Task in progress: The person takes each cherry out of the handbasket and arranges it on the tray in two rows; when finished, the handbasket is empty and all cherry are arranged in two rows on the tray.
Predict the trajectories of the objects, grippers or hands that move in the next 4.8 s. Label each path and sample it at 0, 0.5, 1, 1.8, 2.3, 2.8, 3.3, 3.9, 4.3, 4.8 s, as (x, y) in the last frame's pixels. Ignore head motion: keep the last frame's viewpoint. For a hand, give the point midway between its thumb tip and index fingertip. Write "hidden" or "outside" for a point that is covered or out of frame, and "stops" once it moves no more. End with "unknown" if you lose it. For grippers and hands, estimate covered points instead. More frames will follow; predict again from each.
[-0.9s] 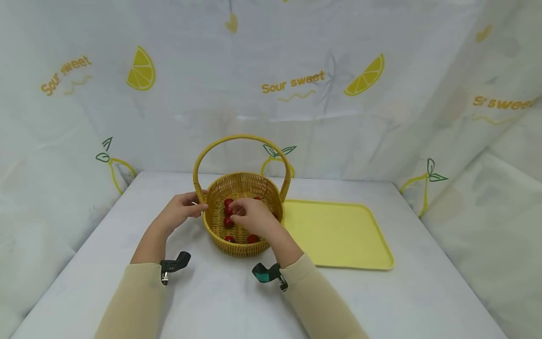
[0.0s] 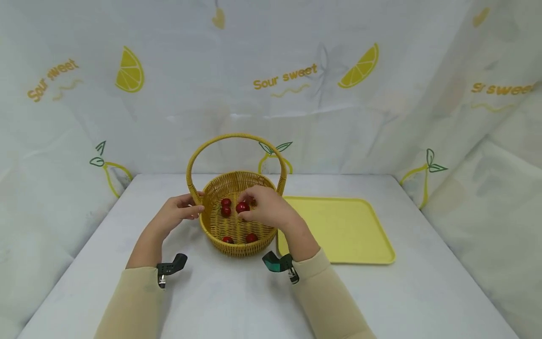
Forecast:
red cherry: (242, 207) (288, 195) (286, 198) (284, 203) stops
red cherry: (245, 216) (245, 216) (245, 216) (245, 216) (245, 216) (246, 222) (261, 203) (313, 193) (305, 201) (303, 203)
right hand: (245, 212) (293, 197) (290, 199) (292, 195) (250, 212) (252, 226) (263, 208) (316, 195) (310, 203) (312, 190)

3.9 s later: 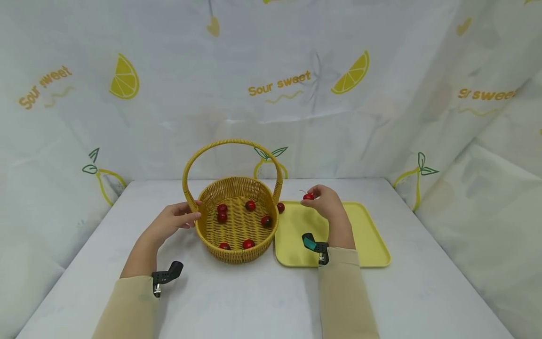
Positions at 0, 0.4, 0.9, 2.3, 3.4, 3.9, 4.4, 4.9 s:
red cherry: (308, 197) (301, 205) stops
red cherry: (248, 244) (248, 244) (248, 244) (246, 241) (309, 186) (323, 203) (321, 207) (321, 207)
right hand: (311, 199) (306, 207) (307, 194) (250, 248) (312, 189) (327, 203) (331, 186) (275, 195)

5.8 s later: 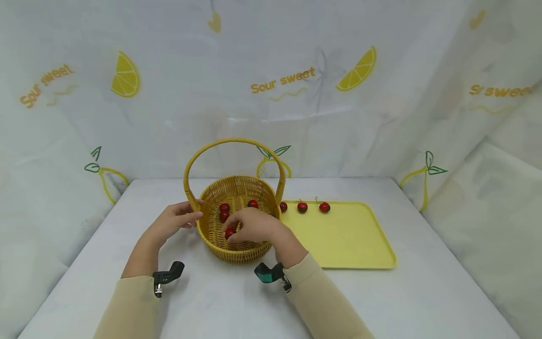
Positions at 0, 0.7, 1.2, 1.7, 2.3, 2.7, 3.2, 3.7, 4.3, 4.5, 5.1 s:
red cherry: (230, 234) (308, 191) (343, 198) (345, 206) stops
red cherry: (268, 221) (268, 221) (268, 221) (268, 221) (268, 221) (268, 221) hidden hidden (259, 205) (272, 203) (297, 207)
right hand: (233, 238) (313, 192) (349, 196) (354, 199) (310, 198) (274, 215) (268, 222) (266, 224) (264, 209) (277, 207) (301, 210)

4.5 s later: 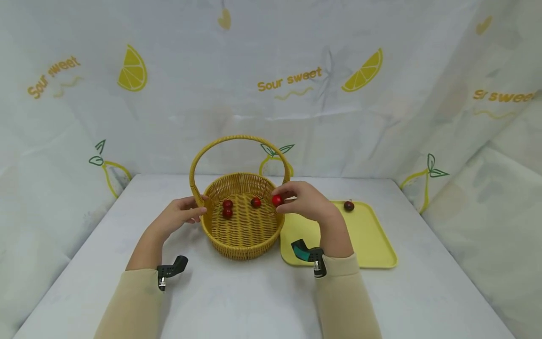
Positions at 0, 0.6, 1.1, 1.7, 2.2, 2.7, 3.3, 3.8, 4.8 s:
red cherry: (277, 201) (301, 205) (287, 218) stops
red cherry: (256, 202) (256, 202) (256, 202) (256, 202) (256, 202) (254, 204) (253, 217) (272, 205) hidden
right hand: (281, 205) (304, 209) (292, 224) (299, 210) (269, 202) (258, 201) (255, 222) (274, 207) (309, 220)

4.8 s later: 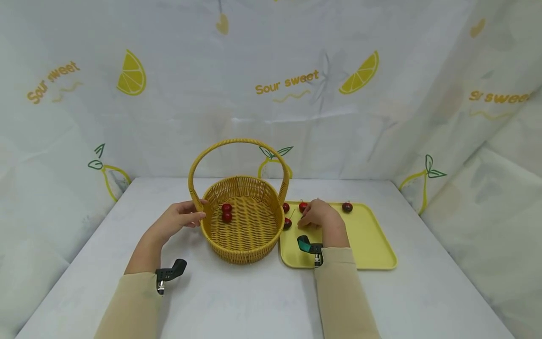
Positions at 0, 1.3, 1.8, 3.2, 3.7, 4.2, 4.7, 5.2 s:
red cherry: (227, 218) (227, 218) (225, 225) (321, 209) (327, 221) stops
red cherry: (227, 208) (227, 208) (227, 208) (227, 208) (227, 208) (227, 208) (227, 208) (243, 210)
right hand: (308, 222) (236, 220) (230, 226) (325, 212) (332, 221) (308, 204) (241, 203) (235, 215)

